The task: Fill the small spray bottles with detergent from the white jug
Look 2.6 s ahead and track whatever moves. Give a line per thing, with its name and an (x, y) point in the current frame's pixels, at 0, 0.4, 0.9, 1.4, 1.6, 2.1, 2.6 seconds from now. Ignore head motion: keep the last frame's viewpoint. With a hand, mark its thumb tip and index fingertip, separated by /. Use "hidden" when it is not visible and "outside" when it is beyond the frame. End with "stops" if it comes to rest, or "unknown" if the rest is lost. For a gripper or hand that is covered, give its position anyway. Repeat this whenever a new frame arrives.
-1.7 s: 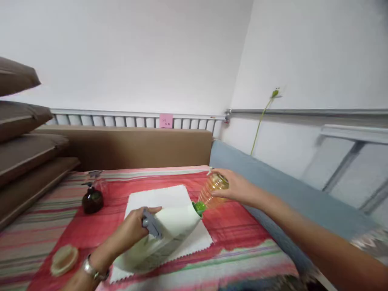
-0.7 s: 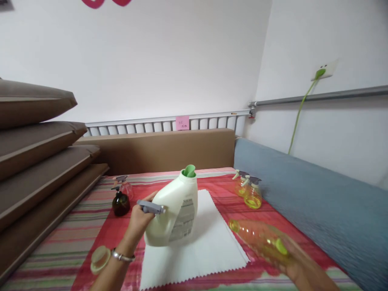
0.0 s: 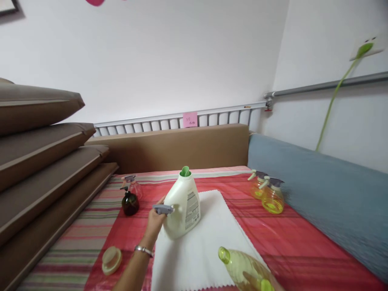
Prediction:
ribbed yellow spray bottle: hidden hidden (215, 290) (190, 290) outside outside outside
grey and green spray head: (163, 209) (138, 222) (128, 249) (126, 262) (127, 267) (120, 273) (113, 275)
left hand: (168, 212)/(169, 199) (142, 211)/(145, 198) (134, 230)/(143, 211) (140, 240)/(160, 229) (141, 242)/(160, 234) (147, 256)/(159, 254) (144, 256)/(157, 243)

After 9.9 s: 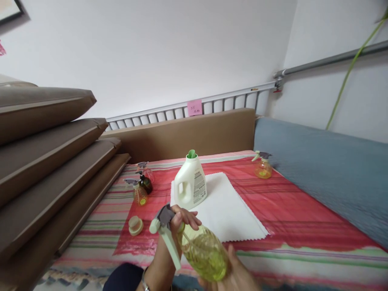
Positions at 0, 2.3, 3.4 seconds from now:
white detergent jug: (191, 183) (189, 199) (198, 211)
patterned yellow spray bottle: (204, 252) (279, 222) (263, 179)
grey and green trigger spray head: (164, 224) (166, 196) (181, 203)
left hand: (182, 212)/(186, 225) (179, 198)/(177, 183) (189, 204)/(192, 191)
right hand: (221, 246)/(201, 241) (300, 216)/(282, 213) (274, 168)/(270, 168)

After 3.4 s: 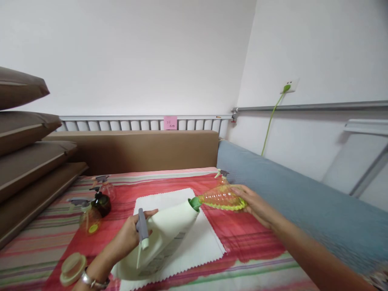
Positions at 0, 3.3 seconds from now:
white detergent jug: (161, 238) (148, 205)
grey and green trigger spray head: (143, 229) (86, 227)
left hand: (153, 230)/(158, 212) (108, 208)/(115, 193)

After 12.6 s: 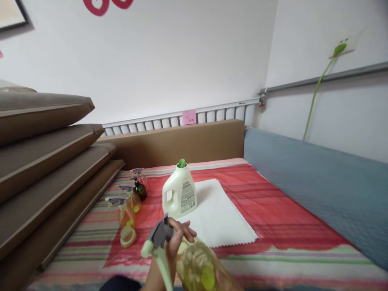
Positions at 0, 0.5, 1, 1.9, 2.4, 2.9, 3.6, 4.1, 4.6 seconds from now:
white detergent jug: (180, 192) (180, 192) (180, 192) (180, 192) (181, 194) (182, 196) (190, 214) stops
smooth yellow spray bottle: (199, 268) (202, 267) (201, 262) (216, 257) hidden hidden (248, 182) (243, 179) (240, 174)
grey and green trigger spray head: (159, 239) (156, 240) (147, 234) (128, 207) (150, 201) (165, 198) (172, 212) stops
left hand: (183, 228)/(183, 237) (179, 225)/(183, 236) (172, 218)/(176, 228) (149, 195)/(155, 191) unknown
right hand: (216, 262)/(198, 247) (218, 253)/(189, 252) (221, 278)/(204, 237) (205, 248)/(198, 258) unknown

